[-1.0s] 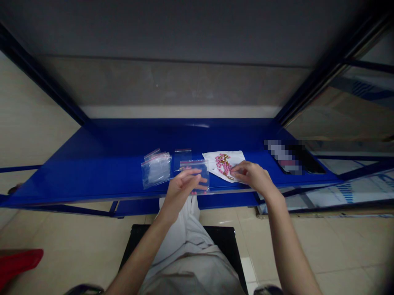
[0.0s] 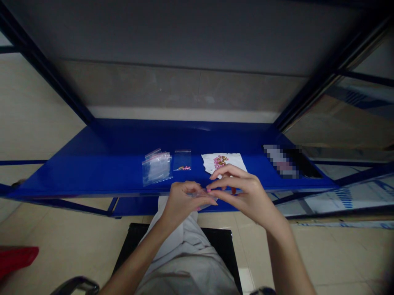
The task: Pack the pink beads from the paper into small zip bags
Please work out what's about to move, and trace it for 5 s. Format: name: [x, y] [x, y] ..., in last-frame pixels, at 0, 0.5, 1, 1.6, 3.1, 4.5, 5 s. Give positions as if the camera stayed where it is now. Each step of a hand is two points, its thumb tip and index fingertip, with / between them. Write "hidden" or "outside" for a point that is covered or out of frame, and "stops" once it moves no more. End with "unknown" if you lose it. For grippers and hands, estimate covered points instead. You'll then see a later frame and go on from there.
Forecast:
small clear zip bag: [202, 197] [207, 209] [208, 196] [205, 188] [217, 172] [200, 178] [193, 179]
pink bead: [208, 190] [212, 199] hidden hidden hidden hidden hidden
left hand: [216, 198]/[210, 200] [219, 207]/[214, 206] [211, 185]/[216, 190] [204, 176]/[206, 178] [190, 166]/[194, 166] [210, 180]/[204, 185] [204, 179]/[199, 187]
right hand: [214, 194]/[209, 191] [214, 199]/[208, 202] [216, 190]/[209, 185] [209, 179]/[206, 175] [214, 166]/[220, 148] [237, 171]/[234, 169] [231, 174]/[230, 172]

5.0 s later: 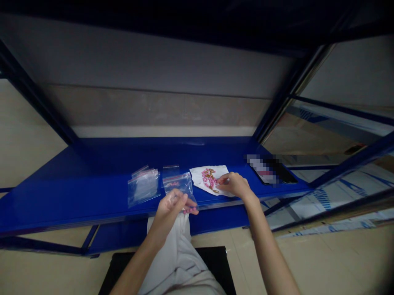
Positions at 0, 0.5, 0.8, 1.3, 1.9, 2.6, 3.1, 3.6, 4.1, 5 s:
small clear zip bag: [180, 193] [184, 193] [181, 185] [178, 190] [184, 199] [187, 199] [187, 189] [189, 189] [180, 185] [180, 191]
pink bead: hidden hidden hidden [219, 179] [194, 191] hidden hidden hidden hidden hidden
left hand: [190, 191]/[186, 200] [188, 187]/[187, 180] [179, 179]/[179, 168] [184, 185]/[181, 174] [198, 199]/[194, 192] [193, 193]/[198, 191] [190, 186]/[190, 185] [191, 186]/[191, 182] [182, 180]/[183, 181] [190, 192]/[187, 193]
right hand: [219, 186]/[218, 183] [221, 181]/[221, 182] [221, 181]/[221, 182] [219, 179]/[221, 180] [198, 194]/[196, 193] [194, 198]/[192, 195] [196, 182]/[195, 180] [193, 185]/[193, 187] [222, 176]/[220, 175] [211, 175]/[212, 174]

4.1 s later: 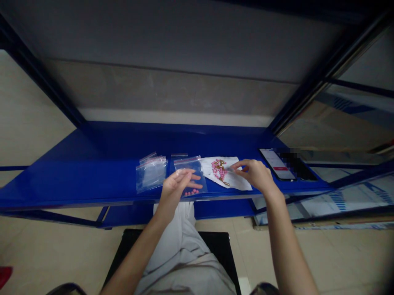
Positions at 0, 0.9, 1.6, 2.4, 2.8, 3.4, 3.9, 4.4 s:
small clear zip bag: [190, 176] [190, 182] [198, 191] [201, 183] [214, 170] [201, 186] [204, 188] [201, 189]
small gold bead: hidden [222, 164] [206, 186] hidden hidden hidden hidden hidden
left hand: [193, 172]/[194, 172] [201, 184]/[197, 184] [203, 184]/[204, 186] [203, 179]/[205, 181] [189, 171]/[189, 168] [197, 171]/[200, 178] [194, 174]/[199, 184] [194, 170]/[197, 186]
right hand: [234, 169]/[232, 167] [222, 167]/[223, 166] [210, 189]/[206, 188] [207, 182]/[206, 181] [224, 164]/[220, 166] [205, 177]/[202, 176] [202, 172]/[199, 177] [199, 172]/[198, 180]

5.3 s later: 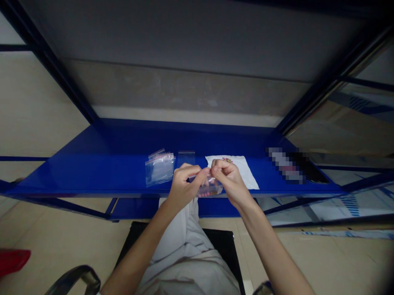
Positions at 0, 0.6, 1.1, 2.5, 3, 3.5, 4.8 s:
small clear zip bag: [209, 184] [206, 175] [198, 156] [190, 165] stops
small clear zip bag: hidden hidden hidden [154, 170] [154, 170] [159, 171] [180, 185]
left hand: [208, 168]/[205, 187] [202, 164]/[203, 178] [193, 165]/[190, 166] [186, 177]/[192, 176] [183, 175]/[185, 170] [146, 165]/[140, 164] [179, 176]/[178, 179]
right hand: [210, 167]/[218, 178] [209, 161]/[216, 172] [200, 143]/[200, 147] [203, 153]/[202, 150] [232, 161]/[230, 160] [236, 167]/[233, 166] [224, 173]/[221, 169]

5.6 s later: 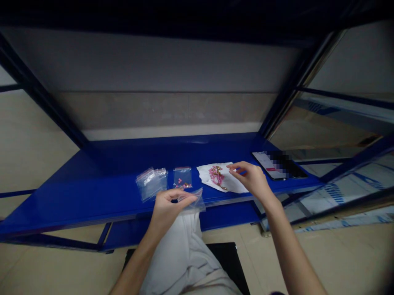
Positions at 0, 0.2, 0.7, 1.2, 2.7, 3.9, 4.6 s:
small clear zip bag: [191, 202] [187, 198] [187, 201] [192, 199] [185, 195] [180, 194] [187, 191]
left hand: [196, 196]/[194, 197] [194, 198]/[188, 201] [196, 197]/[189, 203] [201, 198]/[197, 202] [186, 190]/[185, 188] [187, 188]/[186, 186] [190, 184]/[191, 183]
right hand: [229, 171]/[226, 169] [229, 177]/[226, 176] [226, 177]/[226, 178] [219, 179]/[220, 179] [233, 172]/[230, 171] [225, 179]/[227, 179] [225, 176]/[228, 177]

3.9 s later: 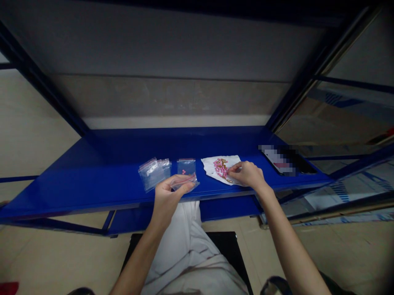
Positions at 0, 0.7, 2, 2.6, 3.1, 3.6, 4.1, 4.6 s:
small clear zip bag: [186, 185] [193, 182] [203, 187] [208, 187] [210, 190] [207, 182] [204, 182] [202, 177]
pink bead: hidden hidden hidden [201, 199] [202, 203] [200, 192] [198, 190] [196, 187]
pink bead: hidden [230, 169] [213, 176] hidden hidden hidden hidden hidden
left hand: [193, 180]/[191, 178] [195, 176]/[197, 174] [211, 178]/[212, 178] [208, 175]/[208, 177] [211, 172]/[211, 175] [208, 167]/[208, 169] [204, 170]/[205, 171] [204, 169]/[205, 170]
right hand: [230, 172]/[232, 173] [231, 169]/[234, 170] [214, 177]/[211, 168] [213, 177]/[213, 178] [212, 176]/[211, 169] [210, 172]/[215, 161] [207, 173]/[210, 173] [209, 170]/[210, 172]

